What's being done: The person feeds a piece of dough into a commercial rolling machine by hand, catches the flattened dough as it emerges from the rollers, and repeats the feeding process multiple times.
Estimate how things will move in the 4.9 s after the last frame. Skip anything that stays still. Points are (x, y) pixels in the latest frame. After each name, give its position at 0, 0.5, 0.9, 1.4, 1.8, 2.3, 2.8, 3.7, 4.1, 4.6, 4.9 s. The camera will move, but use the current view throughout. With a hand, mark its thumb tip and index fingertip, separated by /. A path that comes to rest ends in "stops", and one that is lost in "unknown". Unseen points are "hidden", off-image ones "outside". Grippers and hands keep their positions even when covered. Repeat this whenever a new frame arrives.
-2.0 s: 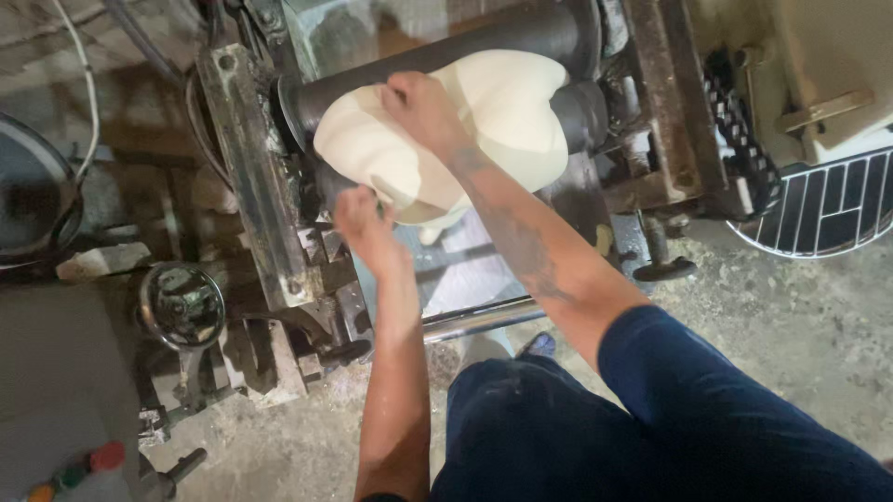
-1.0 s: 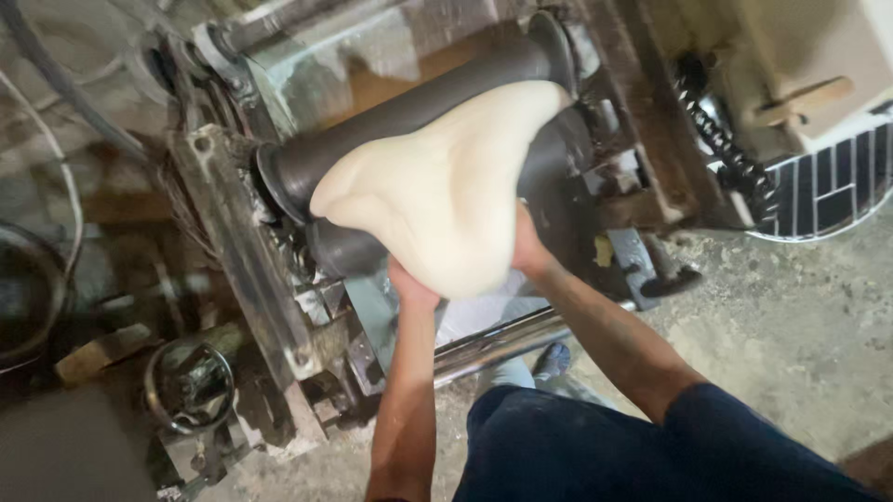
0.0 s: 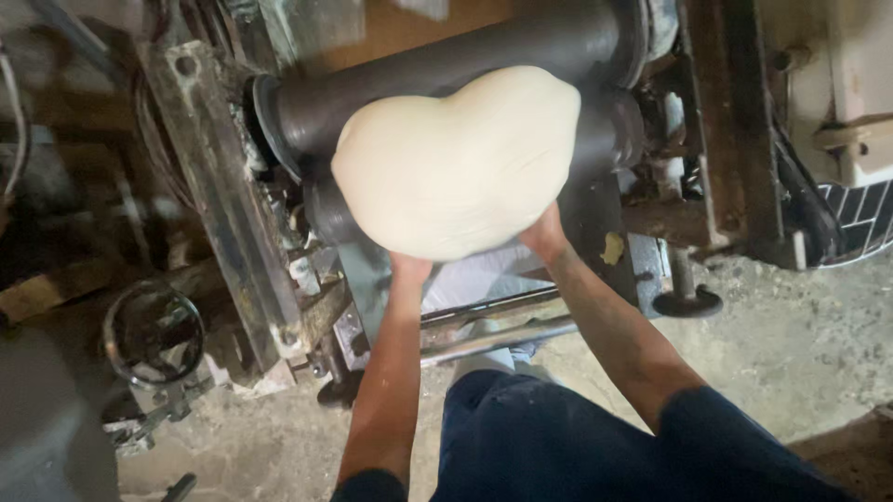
large piece of pale dough: (455, 163) (458, 188) (448, 147) (429, 84) (453, 101) (450, 145) (410, 65) (434, 109) (432, 65) (456, 149) (443, 121)
left hand: (387, 220)/(403, 199) (396, 231)/(414, 210) (393, 188)/(415, 167) (382, 267)/(386, 252) (396, 226)/(403, 226) (399, 197)/(423, 177) (348, 195)/(366, 168) (395, 178)/(363, 184) (387, 235)/(382, 228) (392, 199)/(411, 176) (404, 189)/(419, 171)
right hand: (543, 180)/(519, 167) (523, 183)/(506, 172) (493, 156)/(497, 141) (557, 224)/(552, 213) (532, 167)/(526, 159) (500, 174)/(494, 151) (536, 181)/(523, 169) (350, 27)/(375, 67) (469, 235)/(460, 211) (520, 162)/(501, 153) (486, 171)/(482, 151)

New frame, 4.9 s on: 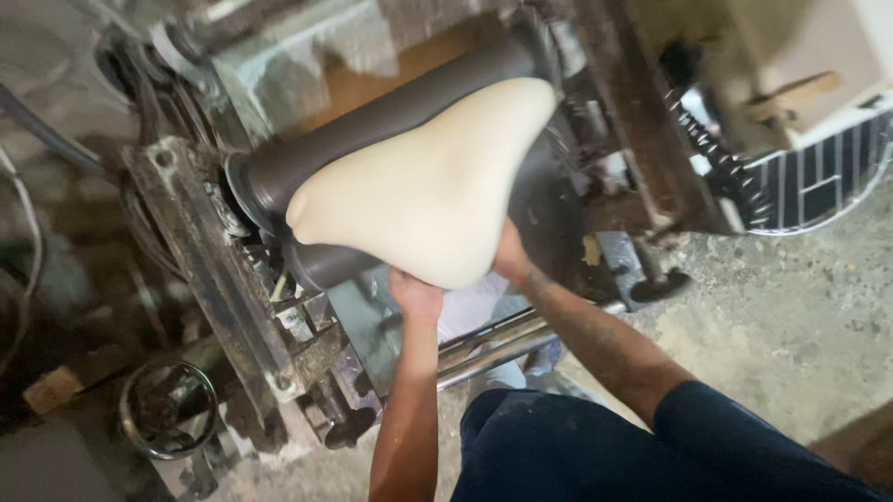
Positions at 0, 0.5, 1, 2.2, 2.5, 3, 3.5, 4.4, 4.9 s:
large piece of pale dough: (426, 185) (403, 148) (420, 199) (424, 153) (424, 153) (434, 155) (432, 183) (448, 197) (448, 191)
left hand: (399, 250)/(412, 231) (384, 282)/(391, 265) (368, 262)/(379, 239) (386, 280)/(389, 261) (433, 304)/(423, 297) (437, 249)/(431, 252) (409, 334)/(409, 325) (392, 305)/(396, 294) (405, 251)/(427, 229)
right hand: (474, 222)/(468, 203) (492, 242)/(470, 220) (497, 202)/(485, 194) (546, 232)/(524, 216) (507, 288)/(496, 285) (368, 140)/(404, 169) (480, 300)/(463, 271) (570, 226)/(554, 210) (506, 216)/(491, 199)

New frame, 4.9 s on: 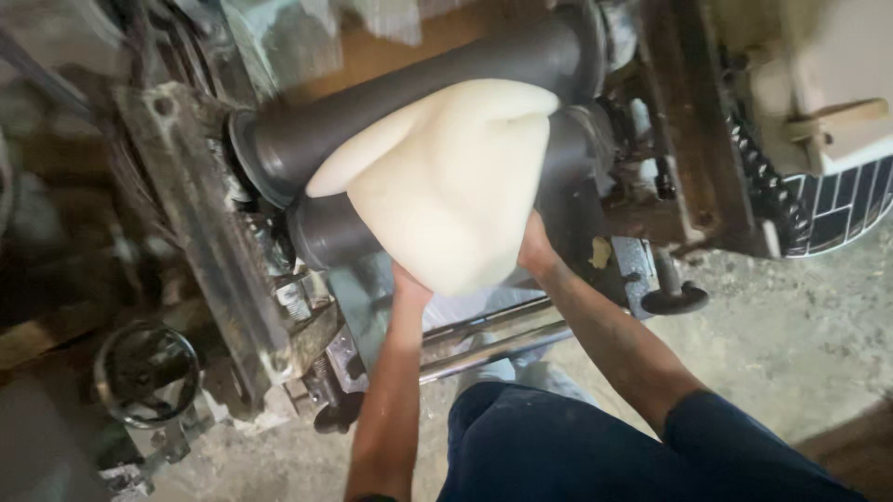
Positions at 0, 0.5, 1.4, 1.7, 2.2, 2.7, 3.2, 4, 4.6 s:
large piece of pale dough: (449, 181) (420, 119) (447, 171) (408, 141) (459, 117) (459, 117) (472, 180) (431, 118) (499, 171)
left hand: (401, 235)/(425, 216) (340, 213)/(357, 183) (394, 219)/(415, 195) (357, 168)/(370, 145) (416, 310)/(412, 298) (375, 267)/(383, 248) (417, 237)/(438, 221) (405, 311)/(405, 304) (448, 214)/(457, 202)
right hand: (505, 211)/(491, 194) (515, 169)/(517, 139) (516, 175)/(497, 164) (496, 154)/(484, 130) (517, 263)/(511, 252) (537, 210)/(534, 200) (518, 219)/(512, 191) (564, 273)/(556, 260) (542, 190)/(527, 180)

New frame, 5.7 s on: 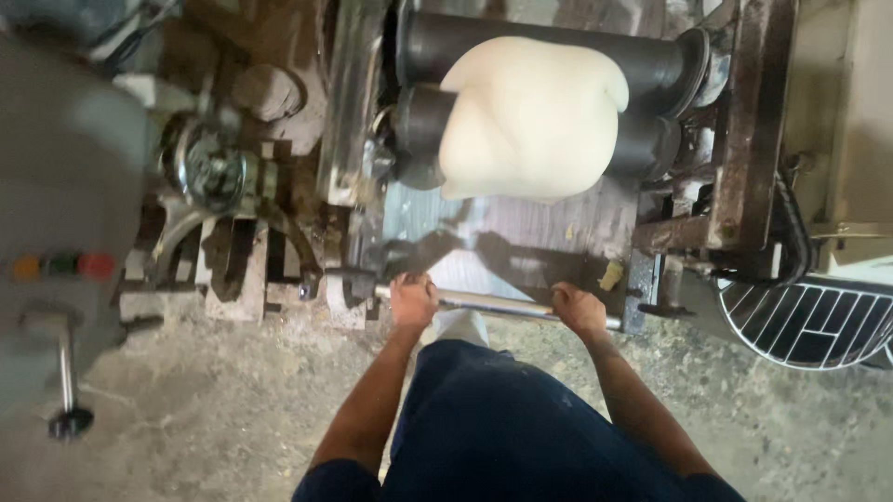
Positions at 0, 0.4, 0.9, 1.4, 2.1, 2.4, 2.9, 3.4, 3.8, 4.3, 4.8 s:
large piece of pale dough: (530, 119) (540, 142) (527, 127) (539, 105) (539, 105) (529, 130) (537, 95) (532, 58) (531, 104) (529, 114) (521, 72)
left hand: (432, 285)/(426, 278) (449, 177)/(467, 180) (465, 159)/(494, 154) (430, 183)/(437, 181) (422, 212)/(423, 215) (453, 181)/(459, 175) (442, 88)/(470, 71) (440, 227)/(430, 225) (487, 197)/(479, 185) (437, 199)/(444, 198) (426, 237)/(424, 235)
right hand: (556, 293)/(556, 291) (566, 196)/(558, 190) (583, 159)/(561, 147) (601, 231)/(584, 220) (554, 241)/(556, 225) (560, 191)/(544, 183) (632, 109)/(607, 86) (536, 240)/(526, 235) (494, 65)/(500, 111) (490, 67)/(506, 33) (518, 277)/(520, 258)

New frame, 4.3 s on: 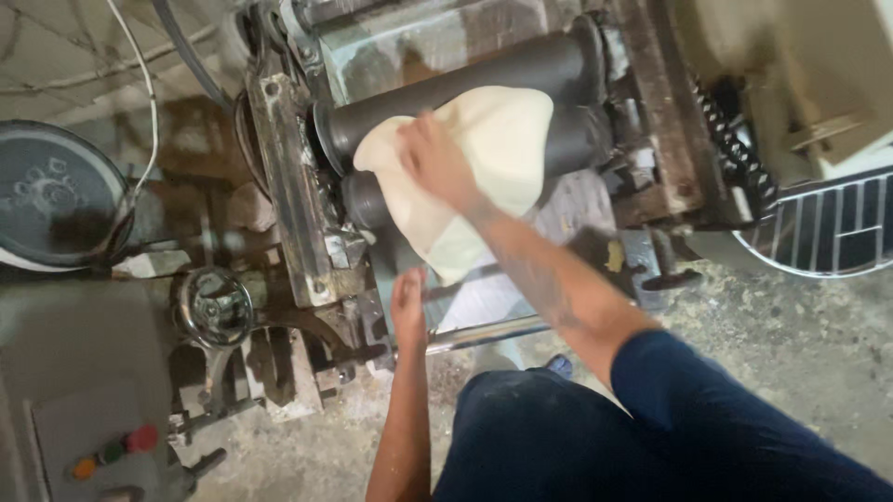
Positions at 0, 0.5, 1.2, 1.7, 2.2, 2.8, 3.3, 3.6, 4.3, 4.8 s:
large piece of pale dough: (463, 170) (445, 135) (466, 199) (447, 141) (456, 161) (470, 175) (467, 169) (467, 169) (458, 185) (435, 143)
left hand: (411, 277)/(418, 272) (420, 309)/(419, 307) (424, 251)/(443, 239) (388, 205)/(395, 186) (441, 317)/(436, 317) (425, 225)/(444, 210) (400, 238)/(403, 226) (432, 341)/(428, 333) (410, 235)/(407, 223) (378, 165)/(395, 152)
right hand: (403, 155)/(404, 124) (520, 313)/(514, 294) (519, 216)/(501, 210) (542, 187)/(514, 174) (562, 267)/(550, 259) (537, 191)/(523, 180) (585, 202)/(544, 204) (557, 303)/(556, 298) (501, 207)/(495, 200) (510, 154)/(503, 142)

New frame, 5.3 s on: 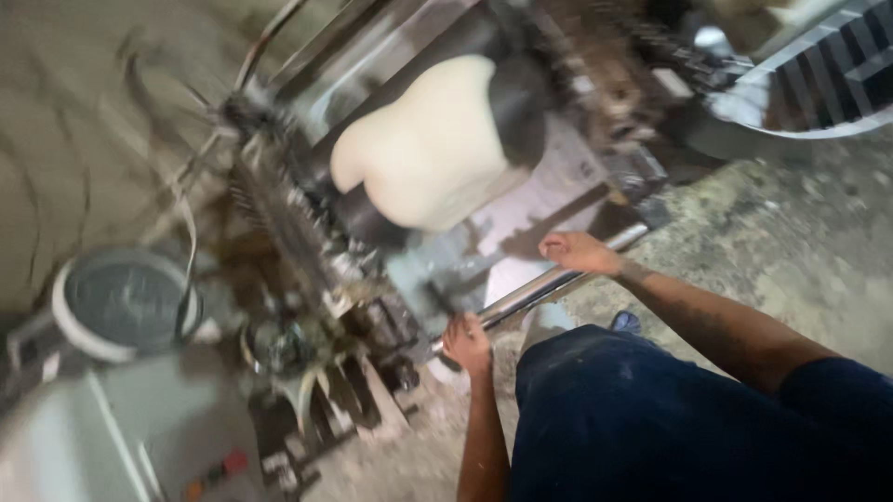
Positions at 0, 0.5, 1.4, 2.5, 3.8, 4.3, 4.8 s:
large piece of pale dough: (423, 144) (455, 189) (411, 140) (445, 168) (487, 120) (427, 162) (510, 175)
left hand: (468, 315)/(455, 309) (461, 263)/(437, 264) (478, 296)/(461, 301) (415, 212)/(426, 203) (427, 159)/(447, 155) (481, 335)/(473, 330) (492, 236)/(491, 230)
right hand: (544, 254)/(540, 252) (374, 155)/(402, 176) (555, 275)/(553, 260) (488, 141)/(472, 138) (507, 81)/(486, 82) (578, 241)/(573, 223) (564, 177)/(547, 184)

